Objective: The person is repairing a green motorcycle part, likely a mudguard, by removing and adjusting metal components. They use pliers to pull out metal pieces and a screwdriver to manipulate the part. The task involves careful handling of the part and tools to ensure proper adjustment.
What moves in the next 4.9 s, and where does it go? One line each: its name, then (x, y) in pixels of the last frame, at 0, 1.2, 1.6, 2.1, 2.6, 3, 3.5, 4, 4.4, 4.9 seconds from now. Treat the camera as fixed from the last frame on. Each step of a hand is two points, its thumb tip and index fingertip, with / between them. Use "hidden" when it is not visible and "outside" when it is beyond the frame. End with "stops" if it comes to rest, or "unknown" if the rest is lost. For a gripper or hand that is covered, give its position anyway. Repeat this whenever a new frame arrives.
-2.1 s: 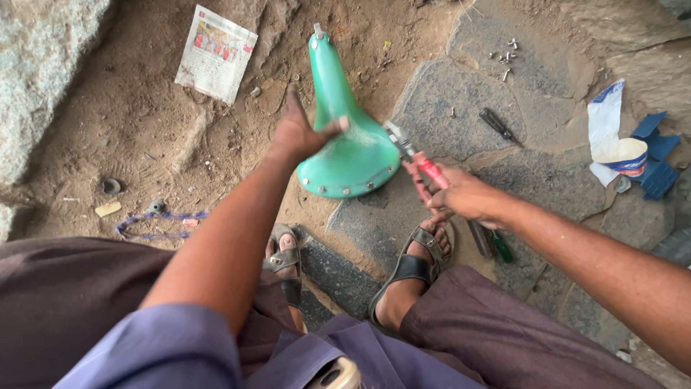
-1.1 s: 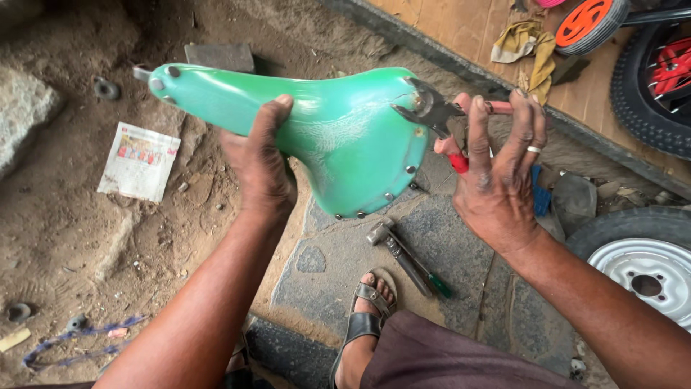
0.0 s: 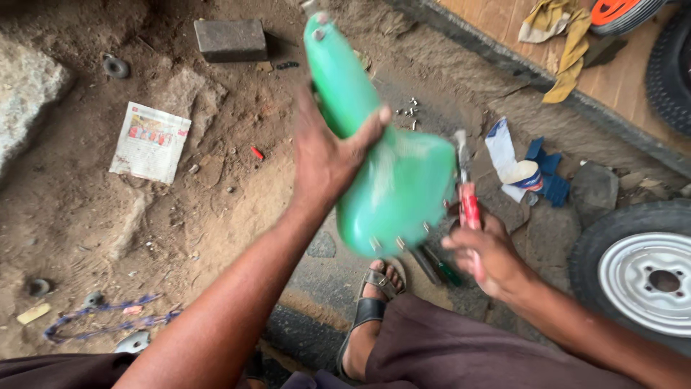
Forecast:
green plastic bicycle saddle: (378, 162) (252, 100) (263, 114) (328, 148) (292, 136) (312, 124) (307, 140) (284, 163) (343, 160) (306, 137)
red-handled pliers: (466, 192) (395, 206) (374, 180) (405, 175) (355, 195) (362, 183) (357, 213) (369, 227) (373, 249) (375, 199)
left hand: (390, 122)/(324, 86) (214, 76)/(226, 107) (214, 101)/(228, 116) (280, 135)/(313, 144) (273, 125)/(286, 134) (279, 124)/(299, 124) (321, 144)/(305, 144) (290, 121)/(263, 102) (345, 176)/(336, 121) (308, 121)/(249, 116)
right hand: (448, 233)/(455, 204) (398, 218)/(383, 214) (365, 199)/(368, 203) (394, 191)/(390, 186) (360, 221)/(365, 179) (378, 204)/(375, 166) (365, 247)/(366, 221) (370, 249)/(373, 226) (377, 275)/(364, 270) (374, 239)/(381, 222)

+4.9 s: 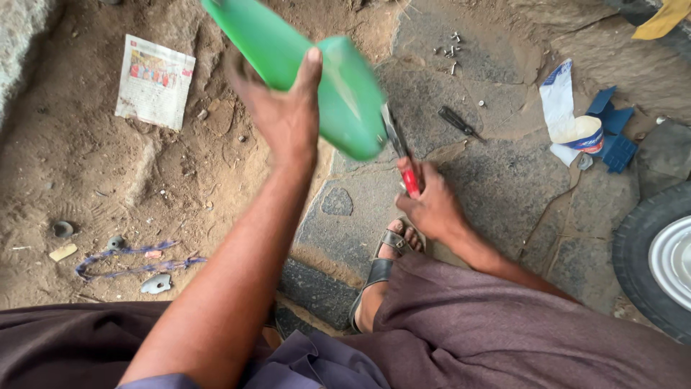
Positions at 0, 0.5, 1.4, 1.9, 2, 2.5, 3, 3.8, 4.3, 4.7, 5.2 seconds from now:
green plastic bicycle saddle: (322, 84) (320, 74) (353, 68) (325, 59) (322, 61) (326, 69) (329, 64) (343, 62) (372, 160) (329, 189) (360, 139)
red-handled pliers: (402, 157) (378, 175) (417, 181) (457, 137) (460, 137) (424, 157) (420, 162) (430, 157) (448, 131) (439, 149) (467, 125)
left hand: (323, 65)/(259, 62) (343, 103)/(327, 105) (307, 86)/(292, 84) (271, 63)/(266, 65) (271, 69)/(268, 76) (286, 96)/(292, 98) (274, 74)/(272, 76) (283, 74)/(283, 82) (377, 146)/(359, 110) (328, 149)/(334, 124) (323, 107)/(313, 62)
right hand: (398, 200)/(407, 182) (383, 226)/(376, 206) (409, 214)/(398, 199) (450, 153)/(434, 154) (458, 157)/(435, 147) (423, 197)/(403, 157) (418, 201)/(394, 150) (425, 187)/(407, 143) (421, 170)/(426, 139) (421, 176)/(420, 169) (468, 180)/(455, 138)

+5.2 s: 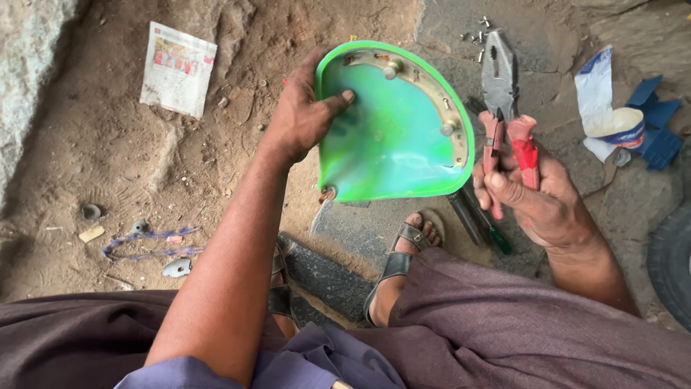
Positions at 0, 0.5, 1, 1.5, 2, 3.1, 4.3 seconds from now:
green plastic bicycle saddle: (387, 132) (348, 163) (366, 183) (396, 182) (398, 175) (393, 86) (369, 24)
red-handled pliers: (504, 121) (527, 154) (496, 162) stops
green-handled screwdriver: (488, 225) (488, 225) (488, 225) (442, 169) (407, 185) (388, 134) (359, 107)
left hand: (350, 98)/(342, 52) (317, 131)/(307, 95) (335, 156)/(321, 138) (375, 157)/(348, 164) (367, 156)/(355, 157) (347, 103)/(340, 63) (316, 61)/(320, 38)
right hand: (498, 179)/(487, 134) (509, 177)/(538, 161) (480, 193)/(482, 192) (457, 209)/(459, 190) (427, 211)/(419, 181) (409, 169)/(409, 139) (390, 145)/(388, 112)

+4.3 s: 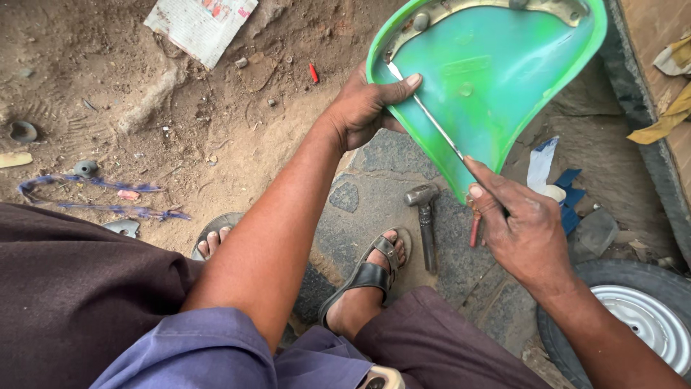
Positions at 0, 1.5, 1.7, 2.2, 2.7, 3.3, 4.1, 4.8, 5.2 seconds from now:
green plastic bicycle saddle: (475, 73) (477, 82) (478, 83) (476, 91) (477, 97) (467, 102) (472, 122) (471, 144) (489, 157)
red-handled pliers: (476, 227) (476, 227) (476, 227) (476, 227) hidden hidden (458, 208) (523, 192) (462, 195)
green-handled screwdriver: (451, 146) (464, 141) (464, 142) (450, 151) (445, 176) (449, 185) (444, 275) stops
left hand: (416, 80)/(406, 53) (421, 83)/(416, 59) (422, 84)/(418, 61) (418, 90)/(413, 67) (423, 93)/(420, 70) (421, 87)/(408, 62) (434, 120)/(429, 90) (426, 140)/(433, 97) (427, 151)/(452, 112)
right hand: (470, 192)/(471, 161) (487, 194)/(485, 161) (487, 194)/(485, 160) (471, 195)/(469, 166) (479, 196)/(447, 177) (468, 209)/(443, 209) (446, 228)/(478, 196) (515, 238)/(494, 199) (515, 230)/(449, 202)

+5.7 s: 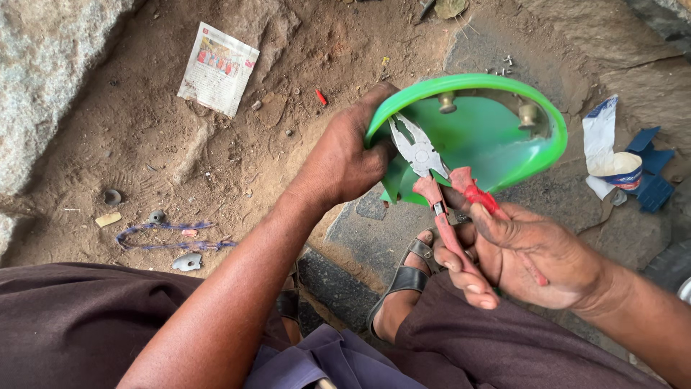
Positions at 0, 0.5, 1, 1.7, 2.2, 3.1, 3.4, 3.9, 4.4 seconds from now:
green plastic bicycle saddle: (464, 138) (455, 146) (447, 139) (432, 145) (424, 146) (411, 162) (408, 170) (348, 122) (375, 155)
red-handled pliers: (441, 182) (433, 189) (448, 177) (445, 173) (444, 170) (439, 173) (440, 172) (462, 191) (448, 172)
left hand: (382, 145)/(408, 106) (385, 150)/(401, 117) (381, 142)/(399, 77) (380, 146)/(398, 80) (377, 148)/(392, 83) (371, 159)/(368, 103) (371, 158)/(373, 112) (351, 122)/(363, 106) (368, 132)/(380, 122)
right hand: (487, 210)/(429, 198) (464, 217)/(417, 241) (461, 220)/(432, 184) (445, 216)/(447, 147) (451, 214)/(455, 146) (445, 222)/(441, 175) (453, 214)/(444, 166) (485, 232)/(448, 186) (452, 209)/(440, 145)

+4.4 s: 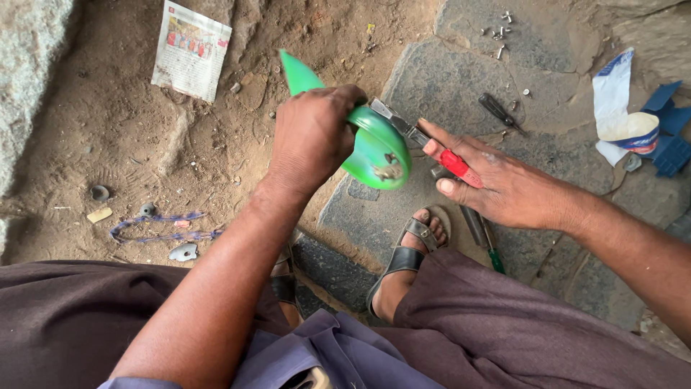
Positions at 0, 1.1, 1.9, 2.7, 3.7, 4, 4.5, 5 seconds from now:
green plastic bicycle saddle: (358, 135) (358, 143) (369, 119) (382, 118) (382, 117) (381, 124) (379, 114) (384, 99)
red-handled pliers: (430, 146) (548, 127) (475, 105) (453, 125) (457, 122) (468, 109) (454, 121) (466, 111)
left hand: (350, 112)/(361, 101) (327, 96)/(309, 85) (329, 109)/(308, 65) (350, 109)/(338, 55) (347, 116)/(347, 66) (345, 119)/(335, 70) (338, 109)/(332, 61) (338, 104)/(341, 59)
right hand: (439, 186)/(426, 119) (549, 135)/(535, 143) (491, 135)/(459, 118) (462, 143)/(440, 145) (452, 145)/(454, 112) (486, 152)/(469, 97) (475, 136)/(444, 124) (491, 118)/(443, 113)

